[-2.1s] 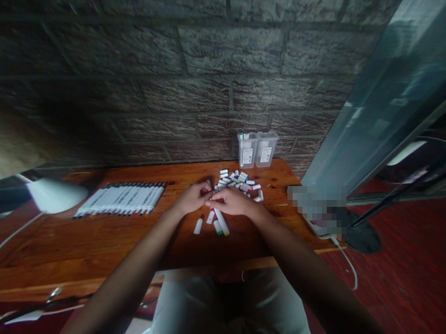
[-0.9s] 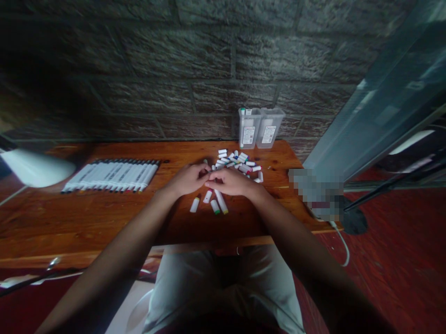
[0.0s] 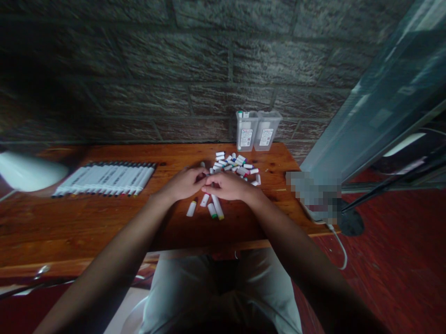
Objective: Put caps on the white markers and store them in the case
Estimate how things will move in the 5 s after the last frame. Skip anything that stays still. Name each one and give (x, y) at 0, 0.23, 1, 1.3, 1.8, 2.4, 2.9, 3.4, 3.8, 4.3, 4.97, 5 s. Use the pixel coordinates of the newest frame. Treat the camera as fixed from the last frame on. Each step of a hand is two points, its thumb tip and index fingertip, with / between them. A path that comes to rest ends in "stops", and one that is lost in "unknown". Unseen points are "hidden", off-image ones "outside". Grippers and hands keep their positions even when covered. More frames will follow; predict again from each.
white cap with pink end: (205, 199) (205, 199) (205, 199) (205, 199) (205, 199) (193, 203) (195, 191) (196, 179) (198, 170) (194, 176) stops
white cap with ochre end: (192, 208) (192, 208) (192, 208) (192, 208) (192, 208) (182, 209) (157, 202) hidden hidden hidden (192, 190) (192, 190)
left hand: (207, 182)/(210, 180) (207, 182)/(210, 180) (212, 182)/(208, 177) (211, 183)/(213, 180) (210, 179)/(203, 188) (198, 198)/(193, 202) (188, 166)/(188, 170) (195, 163)/(196, 166) (203, 174)/(198, 178) (193, 162)/(187, 175) (147, 158)/(151, 159) (147, 170)/(150, 167)
right hand: (204, 190)/(208, 193) (204, 190)/(208, 194) (207, 187)/(210, 193) (206, 197)/(210, 198) (212, 185)/(214, 186) (218, 184)/(218, 182) (223, 161)/(224, 164) (220, 164)/(220, 169) (242, 140)/(244, 163) (237, 131)/(246, 153) (218, 150)/(220, 151) (215, 153)/(217, 154)

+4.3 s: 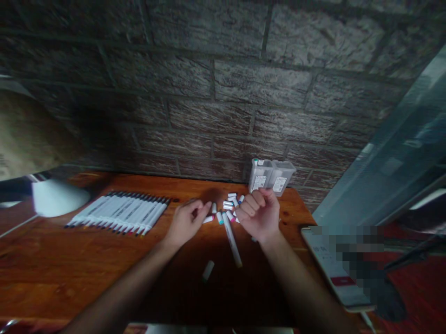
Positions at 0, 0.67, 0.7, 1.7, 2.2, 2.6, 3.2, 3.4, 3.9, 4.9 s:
white dual-tip marker: (232, 239) (232, 239) (232, 239) (242, 195) (237, 191) (236, 203) (207, 185) (208, 184) (203, 179) (215, 191)
white cap with teal end: (226, 219) (226, 219) (226, 219) (247, 169) (256, 181) (264, 184) (274, 188) (239, 217) hidden hidden
white cap with yellow end: (238, 261) (238, 261) (238, 261) (236, 220) (216, 200) hidden hidden hidden hidden hidden
left hand: (210, 204)/(202, 215) (172, 199)/(174, 198) (168, 211)/(170, 206) (209, 192)/(205, 203) (226, 204)/(229, 195) (222, 207)/(229, 199) (208, 186)/(208, 196) (208, 187)/(211, 195) (205, 180)/(211, 187) (213, 187)/(217, 186)
right hand: (259, 183)/(265, 204) (239, 198)/(239, 197) (235, 200)/(236, 200) (239, 201)/(239, 198) (239, 189)/(238, 189) unknown

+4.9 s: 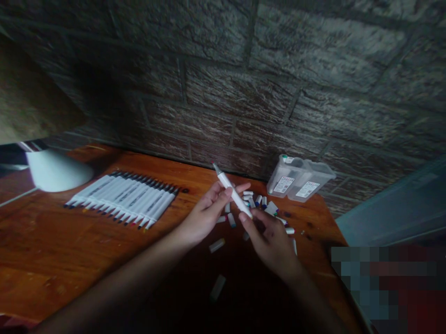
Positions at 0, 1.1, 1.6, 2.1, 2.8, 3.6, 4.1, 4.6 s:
white dual-tip marker: (236, 195) (246, 230) (249, 233) (243, 253) (253, 207) (223, 208) (194, 190) (213, 180)
white cap with yellow end: hidden hidden hidden (278, 230) hidden hidden hidden (261, 205)
left hand: (233, 190)/(238, 189) (248, 239)/(244, 248) (251, 247)/(247, 258) (262, 257)/(257, 271) (251, 216)/(256, 207) (212, 167)/(201, 202) (186, 159)/(169, 182) (207, 162)/(204, 168)
right hand: (242, 216)/(241, 224) (254, 210)/(260, 236) (252, 216)/(256, 241) (259, 222)/(267, 254) (277, 197)/(279, 223) (247, 203)/(246, 230) (305, 227)/(294, 249) (257, 208)/(255, 204)

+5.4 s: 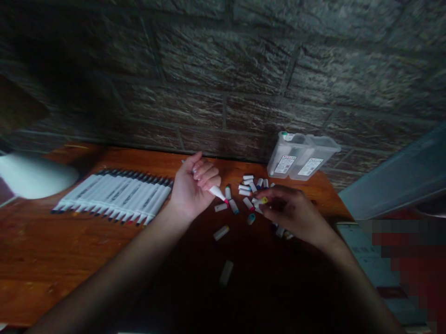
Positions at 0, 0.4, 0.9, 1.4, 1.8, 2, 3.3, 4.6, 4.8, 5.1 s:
white dual-tip marker: (211, 187) (209, 194) (220, 183) (225, 179) (225, 177) (224, 179) (218, 173) (220, 169) (221, 165) (226, 170)
white cap with yellow end: (261, 200) (264, 198) (268, 195) (268, 198) (255, 219) stops
white cap with pink end: (249, 204) (249, 204) (249, 204) (249, 204) (249, 204) (249, 204) (247, 197) (253, 186) (252, 183) (250, 188)
left hand: (200, 157)/(192, 174) (204, 155)/(194, 174) (230, 169)/(231, 168) (230, 164)/(236, 159) (224, 161)/(228, 161) (226, 161)/(229, 163) (208, 158)/(216, 154) (212, 158)/(215, 154) (211, 158)/(215, 154) (219, 160)/(221, 159)
right hand: (265, 205)/(258, 197) (266, 229)/(257, 230) (266, 200)/(262, 193) (266, 206)/(261, 198) (260, 213)/(253, 211) (253, 200)/(249, 202) (252, 198)/(246, 189) (256, 192)/(257, 184) (256, 192)/(259, 183) (252, 194)/(253, 187)

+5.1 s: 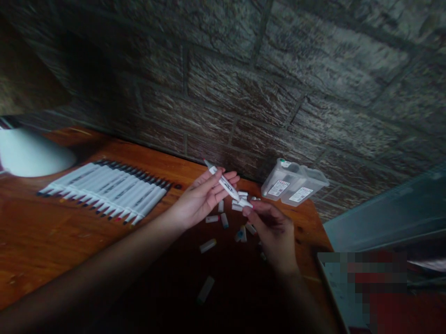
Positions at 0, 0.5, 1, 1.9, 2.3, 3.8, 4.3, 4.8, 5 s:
white dual-tip marker: (226, 185) (230, 190) (255, 197) (295, 197) (241, 204) (238, 232) (238, 238) (249, 236) (255, 237)
white cap with pink end: (246, 205) (239, 208) hidden hidden hidden hidden (233, 247) (239, 253) (244, 256)
white cap with pink end: (212, 219) (212, 219) (214, 219) (218, 220) (220, 177) (243, 219) (247, 221) (255, 227) (262, 228)
left hand: (223, 174)/(225, 173) (233, 182)/(235, 177) (227, 180)/(235, 185) (222, 223)/(216, 225) (223, 173)/(219, 173) (243, 228)/(251, 214) (247, 232)/(249, 224) (246, 223)/(244, 221) (232, 188)/(226, 203)
right hand: (247, 211)/(249, 205) (240, 213)/(240, 205) (254, 207)/(248, 203) (300, 190)/(288, 192) (247, 209)/(237, 211) (217, 231)/(217, 228) (266, 207)/(246, 215) (261, 212)/(242, 230) (272, 213)/(252, 243)

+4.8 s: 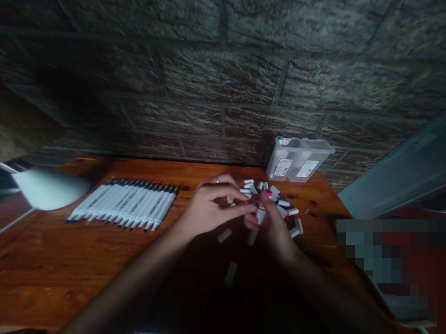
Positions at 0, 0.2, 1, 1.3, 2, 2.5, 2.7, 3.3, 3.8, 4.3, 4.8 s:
white dual-tip marker: (259, 220) (264, 220) (274, 212) (309, 164) (257, 176) (259, 178) (262, 177) (236, 185) (245, 182) (243, 180) (242, 179)
white cap with pink end: (252, 238) (257, 239) (261, 226) (278, 174) (232, 178) (233, 177) (236, 177) (222, 173) (221, 171) (217, 172) (218, 174)
white cap with pink end: (262, 210) (269, 209) (288, 196) (348, 149) (287, 176) (288, 179) (290, 178) (251, 198) (272, 192) (271, 189) (266, 185)
left hand: (252, 208)/(250, 206) (231, 178)/(230, 194) (220, 173)/(222, 174) (218, 169)/(220, 184) (234, 181)/(234, 176) (237, 186)/(233, 181) (238, 186)/(232, 181) (217, 169)/(216, 160) (215, 171)/(214, 159) (213, 167)/(209, 163) (216, 170)/(210, 166)
right hand: (265, 194)/(251, 216) (275, 193)/(263, 225) (282, 190)/(267, 209) (319, 139)/(306, 162) (268, 182)/(270, 173) (267, 185)/(269, 175) (267, 184)/(268, 173) (245, 201)/(248, 194) (254, 192)/(258, 182) (258, 187)/(256, 180) (273, 178)/(258, 182)

